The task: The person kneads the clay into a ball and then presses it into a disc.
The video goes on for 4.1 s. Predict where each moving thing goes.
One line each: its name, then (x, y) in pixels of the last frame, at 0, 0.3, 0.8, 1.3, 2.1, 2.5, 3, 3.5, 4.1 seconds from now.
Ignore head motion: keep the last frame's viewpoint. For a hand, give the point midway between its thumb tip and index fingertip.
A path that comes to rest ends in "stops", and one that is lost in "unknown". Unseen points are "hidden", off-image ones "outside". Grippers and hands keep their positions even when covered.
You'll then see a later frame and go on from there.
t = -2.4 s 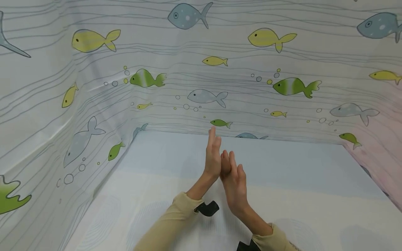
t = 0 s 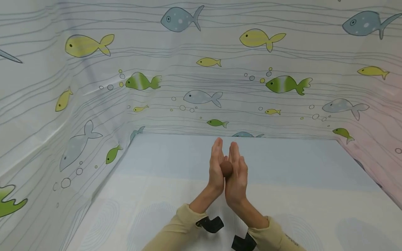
brown clay ball: (226, 169) (225, 166) (227, 167) (234, 167) (228, 169) (219, 166) (222, 165) (233, 167) (236, 166)
left hand: (213, 143) (210, 135) (217, 141) (225, 150) (220, 146) (203, 133) (211, 133) (225, 149) (225, 152)
right hand: (235, 150) (233, 153) (236, 151) (243, 142) (234, 152) (223, 159) (228, 154) (238, 143) (246, 140)

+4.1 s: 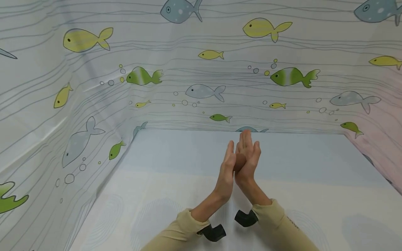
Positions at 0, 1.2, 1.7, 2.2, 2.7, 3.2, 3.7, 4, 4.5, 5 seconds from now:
brown clay ball: (239, 162) (226, 159) (236, 164) (247, 161) (240, 162) (226, 157) (230, 160) (239, 163) (243, 160) (234, 162)
left hand: (228, 148) (214, 129) (227, 147) (238, 153) (227, 147) (210, 131) (221, 137) (229, 149) (234, 157) (222, 145)
right hand: (250, 135) (236, 148) (248, 141) (264, 132) (254, 136) (236, 145) (234, 145) (247, 139) (258, 128) (238, 142)

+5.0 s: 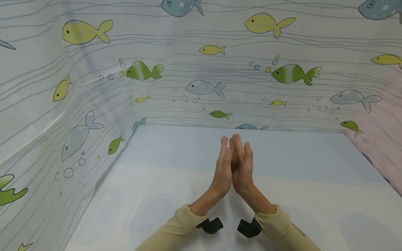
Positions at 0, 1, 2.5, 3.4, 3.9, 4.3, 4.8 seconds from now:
brown clay ball: (234, 159) (230, 154) (225, 155) (238, 157) (241, 159) (236, 161) (226, 156)
left hand: (222, 142) (221, 132) (211, 127) (229, 144) (234, 151) (226, 147) (216, 131)
right hand: (239, 139) (240, 139) (233, 149) (245, 135) (249, 132) (238, 141) (233, 147)

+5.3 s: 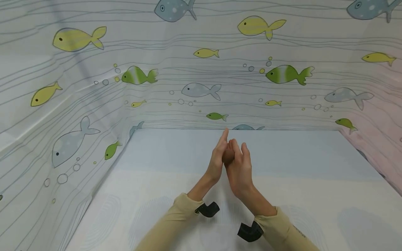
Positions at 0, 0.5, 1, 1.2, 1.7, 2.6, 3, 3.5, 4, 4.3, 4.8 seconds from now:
left hand: (222, 136) (224, 147) (223, 145) (219, 142) (215, 133) (224, 144) (215, 134) (220, 140) (218, 141) (215, 133) (225, 150)
right hand: (228, 142) (244, 134) (243, 134) (238, 140) (235, 143) (240, 134) (232, 147) (237, 138) (240, 136) (236, 143) (238, 137)

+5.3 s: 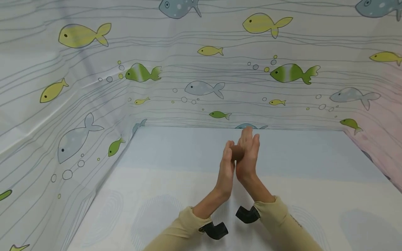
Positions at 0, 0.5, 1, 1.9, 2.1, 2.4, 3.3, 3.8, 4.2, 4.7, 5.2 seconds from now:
brown clay ball: (237, 153) (226, 153) (234, 150) (230, 152) (227, 148) (236, 148) (231, 152) (234, 147) (244, 148) (237, 149) (219, 148)
left hand: (225, 144) (217, 134) (223, 140) (221, 139) (219, 131) (227, 137) (220, 140) (225, 136) (232, 147) (230, 145) (211, 130)
right hand: (250, 129) (238, 144) (245, 134) (240, 139) (239, 141) (244, 135) (242, 140) (237, 139) (254, 127) (250, 131) (232, 145)

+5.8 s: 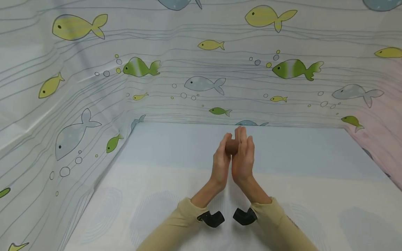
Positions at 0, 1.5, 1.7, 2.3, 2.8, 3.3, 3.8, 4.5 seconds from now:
brown clay ball: (232, 146) (217, 146) (216, 146) (238, 148) (245, 149) (222, 147) (223, 147) (243, 144)
left hand: (223, 137) (209, 122) (208, 120) (228, 141) (235, 146) (212, 126) (216, 130) (232, 145)
right hand: (245, 130) (230, 146) (231, 146) (252, 126) (254, 124) (231, 141) (233, 138) (257, 115)

